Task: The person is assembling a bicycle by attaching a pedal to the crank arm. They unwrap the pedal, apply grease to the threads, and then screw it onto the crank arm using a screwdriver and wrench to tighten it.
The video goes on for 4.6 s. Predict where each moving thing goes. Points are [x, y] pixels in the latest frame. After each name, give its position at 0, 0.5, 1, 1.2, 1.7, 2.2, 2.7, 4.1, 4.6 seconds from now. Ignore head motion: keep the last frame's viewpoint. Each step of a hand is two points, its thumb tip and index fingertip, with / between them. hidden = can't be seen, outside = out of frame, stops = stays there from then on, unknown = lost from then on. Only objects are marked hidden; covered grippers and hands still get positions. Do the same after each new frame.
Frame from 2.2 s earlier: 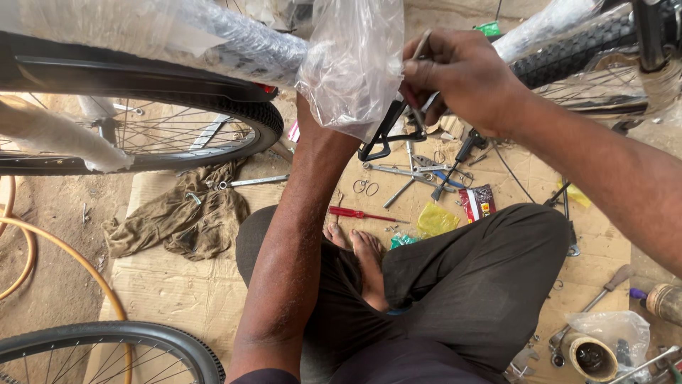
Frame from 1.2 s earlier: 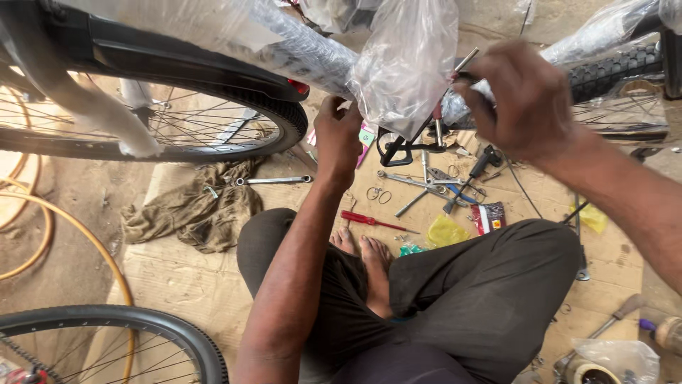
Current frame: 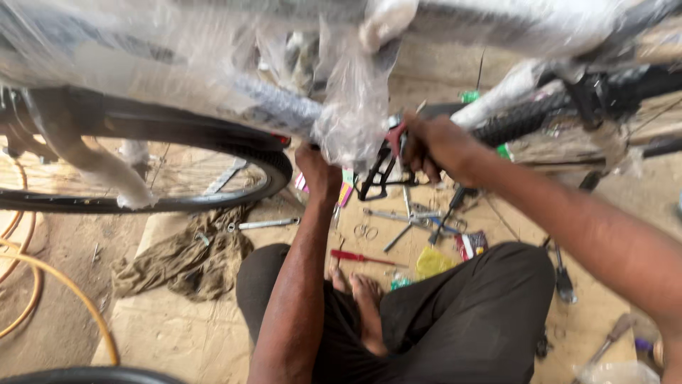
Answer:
left hand: [336, 134]/[334, 133] [337, 135]/[333, 133] [338, 134]/[334, 133] [339, 139]/[336, 135] [329, 156]/[305, 135] [337, 144]/[331, 133] [332, 149]/[328, 134] [347, 139]/[337, 128] [344, 140]/[336, 132]
right hand: [399, 124]/[413, 153] [395, 134]/[406, 141] [395, 141]/[408, 134] [403, 138]/[418, 135] [393, 133]/[401, 130] [397, 134]/[403, 126] [412, 152]/[411, 127] [388, 137]/[406, 138] [402, 157]/[412, 131]

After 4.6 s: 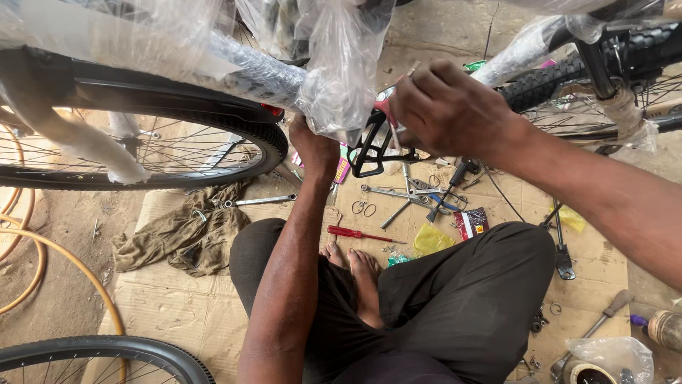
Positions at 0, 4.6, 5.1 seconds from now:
left hand: [334, 110]/[326, 101] [583, 284]/[574, 288] [601, 262]/[603, 254]
right hand: [392, 126]/[404, 98] [554, 341]/[552, 339] [549, 319]/[555, 324]

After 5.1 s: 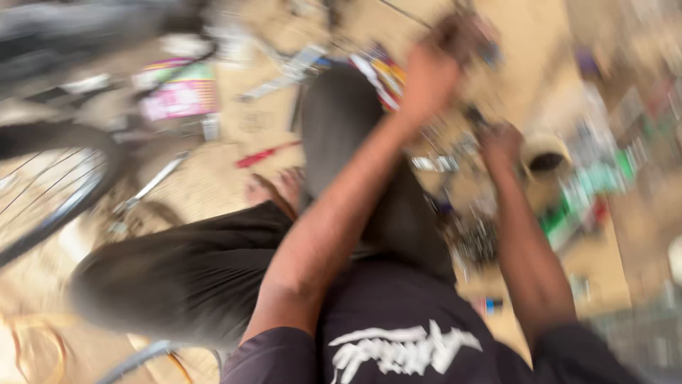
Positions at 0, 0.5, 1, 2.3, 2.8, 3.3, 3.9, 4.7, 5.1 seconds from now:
black plastic bottle cage: hidden [53, 80] [53, 80] [53, 80] [36, 71] [61, 38] [45, 20] [36, 13] [39, 0]
red three-way hex wrench: hidden [273, 97] [282, 104] [251, 109] [171, 88] [184, 7] [169, 34] hidden hidden
small silver bolt: hidden hidden [234, 88] [208, 87] hidden hidden hidden hidden hidden
left hand: [473, 40]/[476, 26] [234, 83]/[255, 85] [215, 87]/[229, 86] [207, 96]/[231, 111] [119, 124]/[113, 126] [152, 70]/[144, 83] [149, 87]/[91, 63] [122, 83]/[80, 60] [110, 73]/[90, 71]
right hand: [481, 118]/[489, 119] [240, 78]/[241, 73] [250, 89]/[240, 81] [206, 93]/[204, 82] [111, 75]/[121, 78] [138, 1]/[149, 2] [122, 16]/[134, 18] [123, 74]/[102, 43] [125, 78]/[102, 60]

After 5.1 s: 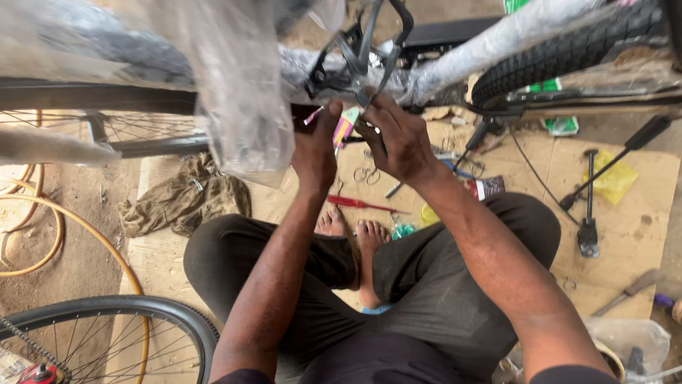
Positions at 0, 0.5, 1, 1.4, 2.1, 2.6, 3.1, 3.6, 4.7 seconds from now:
black plastic bottle cage: [360, 55] [358, 58] [359, 61] [365, 53] [352, 82] [344, 95] [338, 86] hidden [360, 76]
red three-way hex wrench: hidden hidden [407, 118] [418, 113] [429, 138] [430, 125] hidden hidden hidden
left hand: [342, 110]/[325, 97] [347, 101]/[330, 91] [347, 90]/[331, 78] [352, 89]/[347, 89] [357, 95]/[339, 96] [347, 108]/[325, 116] [350, 110]/[332, 97] [353, 131]/[341, 108] [318, 110]/[341, 85]
right hand: [361, 127]/[365, 112] [365, 122]/[373, 110] [394, 99]/[396, 92] [424, 68]/[416, 52] [428, 95]/[423, 95] [412, 94]/[418, 92] [381, 82]/[383, 85] [377, 92]/[405, 108] [405, 92]/[421, 87]

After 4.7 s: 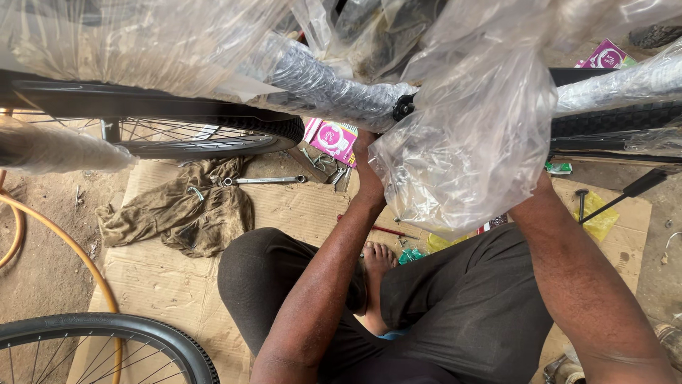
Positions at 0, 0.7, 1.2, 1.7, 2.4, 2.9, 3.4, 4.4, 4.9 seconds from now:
left hand: [363, 135]/[383, 112] [355, 129]/[388, 120] [382, 138]/[387, 116] [349, 131]/[382, 109] [376, 142]/[393, 125] [379, 141]/[392, 124] [384, 137]/[393, 121] [393, 145]/[392, 128] [396, 142]/[391, 121]
right hand: [456, 129]/[474, 127] [453, 120]/[462, 108] [450, 121]/[452, 103] [442, 123]/[444, 107] [465, 122]/[456, 99] [445, 102]/[445, 78] [457, 125]/[454, 101] [455, 114]/[457, 92] [455, 104]/[458, 84]

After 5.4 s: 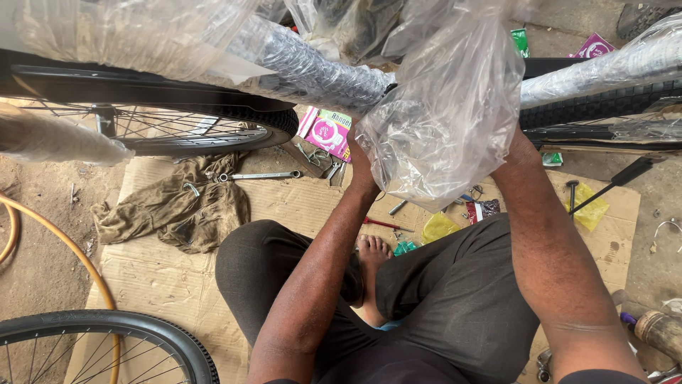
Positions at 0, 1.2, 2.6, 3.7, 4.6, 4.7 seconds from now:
black plastic bottle cage: hidden [398, 92] hidden [426, 112] stops
red three-way hex wrench: hidden hidden hidden [485, 148] [478, 198] [475, 201]
small silver bolt: hidden hidden hidden [456, 125] [438, 177] [440, 182]
left hand: [363, 122]/[383, 110] [356, 121]/[383, 115] [402, 152]/[379, 127] [400, 156]/[401, 159] [432, 178]/[432, 180] [431, 175]/[432, 182]
right hand: [447, 98]/[450, 81] [449, 98]/[454, 85] [430, 128]/[442, 116] [456, 139]/[459, 132] [445, 185]/[449, 175] [440, 189]/[445, 179]

